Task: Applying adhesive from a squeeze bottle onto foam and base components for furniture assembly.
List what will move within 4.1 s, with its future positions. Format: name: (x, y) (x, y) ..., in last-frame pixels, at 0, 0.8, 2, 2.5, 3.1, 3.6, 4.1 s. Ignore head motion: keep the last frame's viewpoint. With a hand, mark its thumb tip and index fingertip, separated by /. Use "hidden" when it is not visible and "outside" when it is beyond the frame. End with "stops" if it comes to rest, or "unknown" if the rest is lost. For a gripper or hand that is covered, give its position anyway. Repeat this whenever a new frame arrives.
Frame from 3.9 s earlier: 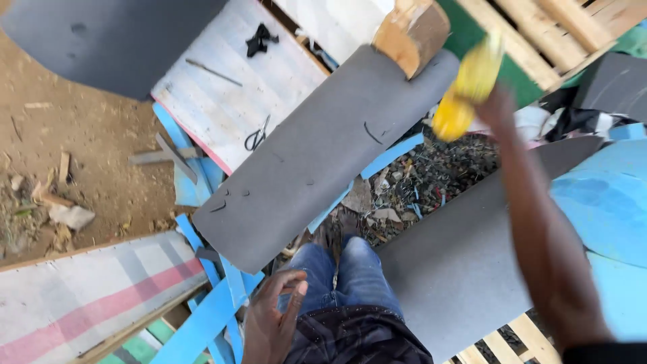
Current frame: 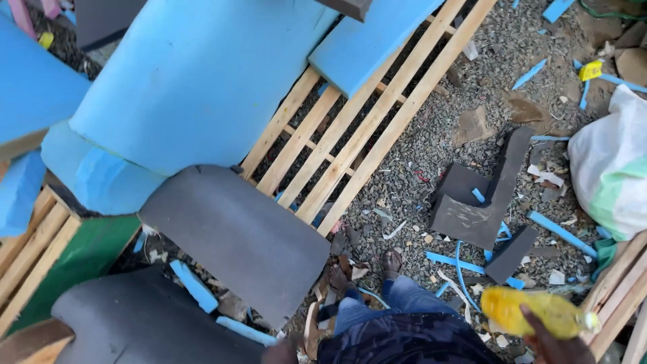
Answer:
yellow glue squeeze bottle: (534, 312) (468, 148) outside outside outside outside outside
left hand: (290, 339)/(282, 326) (477, 172)/(445, 136) outside outside outside outside outside
right hand: (540, 335)/(534, 304) (467, 152)/(475, 147) outside outside outside outside outside

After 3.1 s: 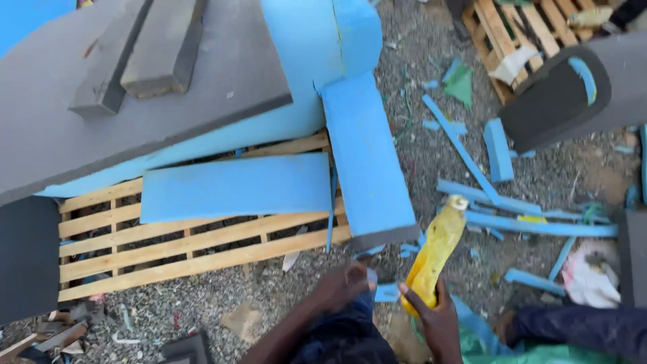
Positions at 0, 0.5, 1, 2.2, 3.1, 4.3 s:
yellow glue squeeze bottle: (433, 258) (467, 162) (521, 111) outside outside outside
large grey foam sheet with offcuts on top: (136, 86) (136, 86) (136, 86) (136, 86) (181, 2) outside
left hand: (375, 282)/(367, 272) (424, 228)/(410, 229) (500, 160)/(480, 171) (432, 32)/(417, 49) (275, 76)/(270, 99) (348, 32)/(335, 55)
right hand: (403, 280)/(419, 271) (452, 190)/(466, 181) (530, 133)/(536, 126) outside outside outside

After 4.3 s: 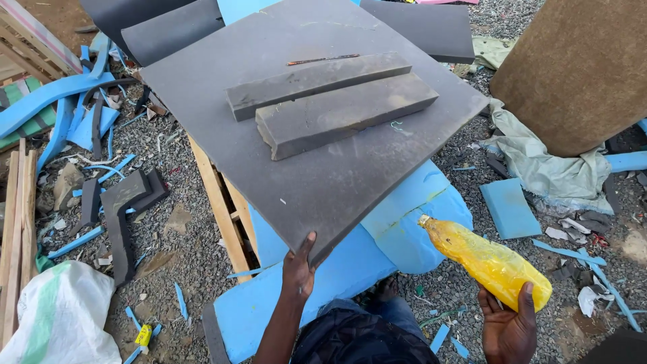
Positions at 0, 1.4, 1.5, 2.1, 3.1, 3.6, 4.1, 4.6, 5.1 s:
yellow glue squeeze bottle: (487, 263) (533, 321) (515, 317) (525, 273) (503, 245) (480, 261) (510, 223) (516, 215) (491, 253)
large grey foam sheet with offcuts on top: (308, 109) (332, 146) (330, 144) (337, 146) (325, 149) stops
left hand: (314, 238)/(309, 230) (336, 313)/(331, 304) (332, 311)/(329, 303) (343, 308)/(336, 303) (345, 307)/(315, 302) (338, 307)/(320, 302) (342, 302)/(315, 303) (350, 302)/(318, 304) (342, 306)/(321, 304)
right hand: (532, 284)/(521, 272) (557, 331)/(564, 312) (530, 327)/(550, 313) (541, 276)/(547, 271) (517, 248)/(517, 253) (497, 263)/(495, 262) (521, 224)/(517, 231) (526, 219)/(519, 227) (507, 257)/(503, 259)

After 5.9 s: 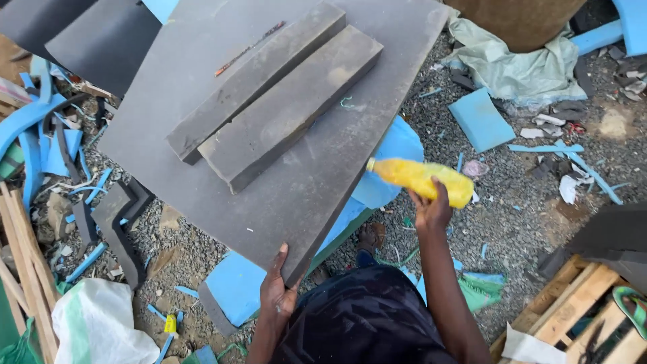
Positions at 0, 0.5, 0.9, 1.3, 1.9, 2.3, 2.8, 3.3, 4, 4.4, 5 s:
yellow glue squeeze bottle: (423, 180) (403, 217) (405, 209) (418, 188) (410, 216) (393, 232) (395, 232) (388, 241) (398, 234) (407, 208) (408, 206)
large grey foam sheet with offcuts on top: (273, 106) (269, 107) (268, 108) (269, 108) (266, 108) (257, 114) (242, 127) (253, 124) (250, 122) (235, 122) (240, 121)
left hand: (284, 249)/(282, 249) (285, 251)/(286, 249) (284, 251)/(288, 250) (285, 254)/(291, 252) (287, 251)/(290, 249) (285, 253)/(291, 248) (268, 250)/(279, 243) (286, 251)/(288, 242) (289, 250)/(290, 242) (287, 250)/(288, 242) (284, 251)/(284, 244)
right hand: (433, 179)/(442, 181) (414, 215)/(423, 211) (411, 212)/(419, 210) (427, 188)/(437, 191) (417, 217)/(427, 216) (402, 234)/(415, 226) (404, 231)/(412, 225) (395, 238)/(412, 234) (411, 230)/(423, 228) (415, 206)/(423, 210) (419, 207)/(425, 209)

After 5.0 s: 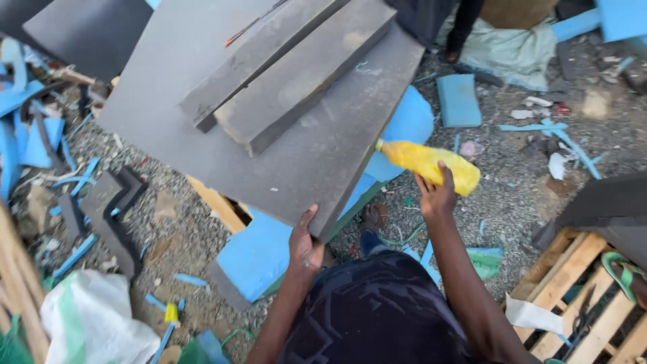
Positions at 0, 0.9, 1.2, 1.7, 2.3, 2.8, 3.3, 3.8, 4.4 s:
yellow glue squeeze bottle: (430, 165) (425, 196) (412, 218) (406, 234) (410, 226) (411, 228) (409, 222) (407, 229) (416, 228)
large grey foam sheet with offcuts on top: (268, 77) (266, 91) (258, 96) (250, 92) (254, 90) (254, 87) (261, 88) (263, 84) (246, 91)
left hand: (314, 208)/(309, 206) (320, 205)/(319, 199) (320, 204)/(317, 198) (323, 198)/(318, 194) (325, 196)/(322, 191) (323, 195)/(320, 188) (320, 197)/(317, 191) (320, 198)/(317, 191) (326, 199)/(322, 192)
right hand: (443, 163)/(445, 168) (437, 196)/(447, 193) (419, 217)/(433, 211) (416, 234)/(432, 222) (424, 231)/(437, 219) (426, 225)/(436, 215) (425, 217)/(435, 211) (420, 227)/(427, 219) (427, 230)/(434, 222)

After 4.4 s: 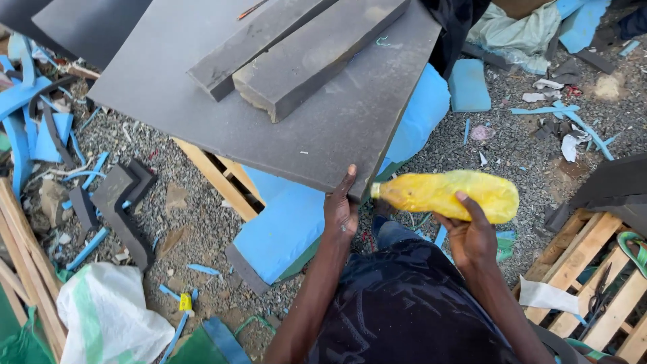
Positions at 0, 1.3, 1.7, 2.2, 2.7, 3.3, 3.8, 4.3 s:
yellow glue squeeze bottle: (447, 195) (430, 190) (426, 191) (437, 173) (421, 202) (457, 207) (487, 237) (517, 281)
large grey foam sheet with offcuts on top: (275, 61) (290, 60) (290, 67) (291, 66) (286, 59) (272, 78) (282, 142) (302, 208)
left hand: (354, 169)/(348, 165) (342, 172)/(340, 172) (342, 172)/(338, 169) (341, 177)/(339, 176) (340, 175)/(337, 169) (301, 213)/(301, 205) (287, 283)/(295, 268) outside/(266, 359)
right hand: (459, 196)/(465, 189) (449, 185)/(452, 180) (446, 183)/(447, 178) (455, 169)/(451, 169) (440, 194)/(435, 194) (474, 207)/(470, 208) (505, 242)/(505, 230) (539, 299)/(534, 273)

